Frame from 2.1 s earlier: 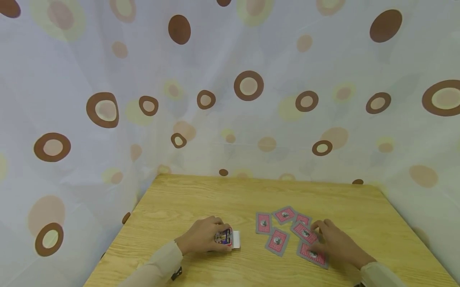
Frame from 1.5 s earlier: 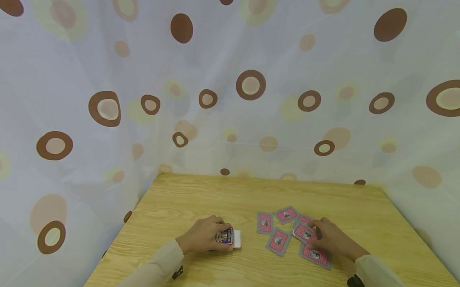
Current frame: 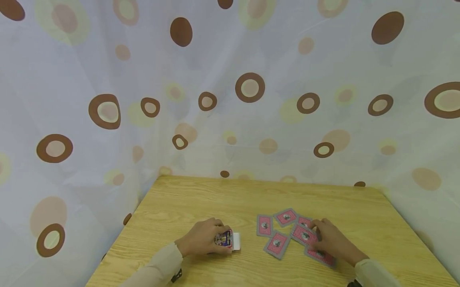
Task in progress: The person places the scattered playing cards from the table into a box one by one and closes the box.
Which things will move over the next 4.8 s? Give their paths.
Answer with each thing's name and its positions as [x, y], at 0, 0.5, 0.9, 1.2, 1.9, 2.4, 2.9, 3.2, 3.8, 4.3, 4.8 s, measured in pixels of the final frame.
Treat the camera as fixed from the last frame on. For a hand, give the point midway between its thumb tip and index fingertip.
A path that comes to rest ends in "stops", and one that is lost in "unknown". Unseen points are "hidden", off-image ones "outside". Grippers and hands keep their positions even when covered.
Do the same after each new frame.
pink-backed playing card: [305, 236] [303, 235] [305, 235] [306, 233] [302, 230] [297, 230] [291, 232] [287, 232] [280, 232] [277, 231] [272, 231]
right hand: [309, 234] [308, 238] [310, 239] [311, 234] [309, 228] [306, 229] [300, 230] [296, 230] [290, 230] [287, 230] [282, 229]

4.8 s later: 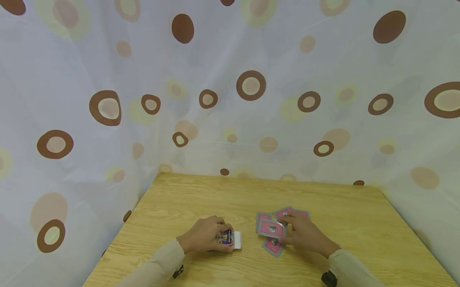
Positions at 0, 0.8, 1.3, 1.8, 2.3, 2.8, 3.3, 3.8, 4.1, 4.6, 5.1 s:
pink-backed playing card: [272, 229] [266, 229] [263, 229] [259, 229] [255, 231] [254, 228] [250, 233] [247, 237] [246, 238] [244, 238] [240, 238]
right hand: [282, 227] [276, 228] [273, 228] [269, 228] [266, 230] [264, 227] [260, 232] [257, 236] [256, 236] [254, 235] [250, 233]

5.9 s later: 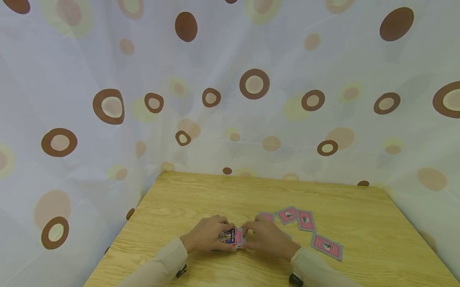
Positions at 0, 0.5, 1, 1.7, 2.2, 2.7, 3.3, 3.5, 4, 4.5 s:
right hand: [247, 238] [244, 239] [243, 242] [258, 234] [279, 238] [296, 241] [312, 240] [316, 241] [323, 242] [326, 240]

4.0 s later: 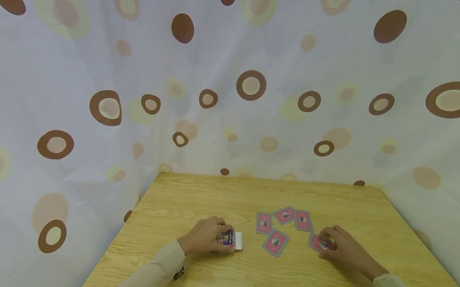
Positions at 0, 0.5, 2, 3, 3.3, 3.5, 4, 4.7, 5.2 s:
pink-backed playing card: [324, 245] [324, 244] [317, 251] [324, 237] [324, 237] [325, 237] [321, 231] [313, 232] [306, 232]
right hand: [320, 242] [323, 241] [323, 247] [323, 243] [325, 242] [326, 241] [326, 233] [320, 235] [314, 233]

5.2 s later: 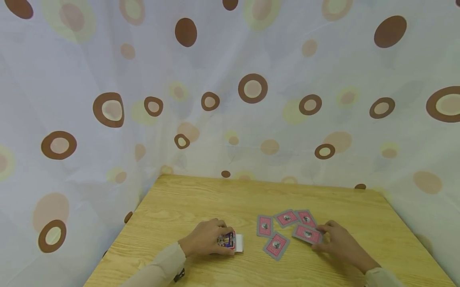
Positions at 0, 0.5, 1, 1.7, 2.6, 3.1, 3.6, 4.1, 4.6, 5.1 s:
pink-backed playing card: [308, 234] [302, 232] [296, 231] [288, 231] [277, 230] [272, 231] [268, 230] [263, 230] [256, 233] [253, 237]
right hand: [315, 236] [309, 231] [305, 231] [297, 229] [286, 228] [281, 228] [277, 229] [273, 229] [267, 233] [263, 235]

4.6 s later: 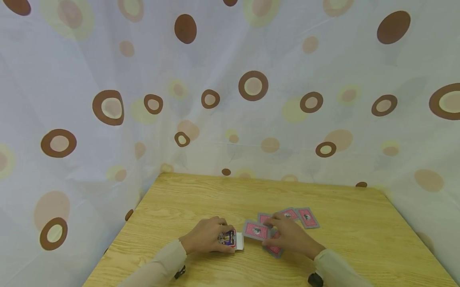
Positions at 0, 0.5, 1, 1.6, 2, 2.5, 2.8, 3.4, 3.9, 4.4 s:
pink-backed playing card: [257, 231] [253, 235] [248, 238] [245, 240] [242, 239] [239, 238] [238, 238] [237, 238] hidden hidden
right hand: [267, 231] [263, 233] [259, 237] [255, 237] [251, 236] [249, 239] [246, 240] [243, 243] [244, 237] [271, 223]

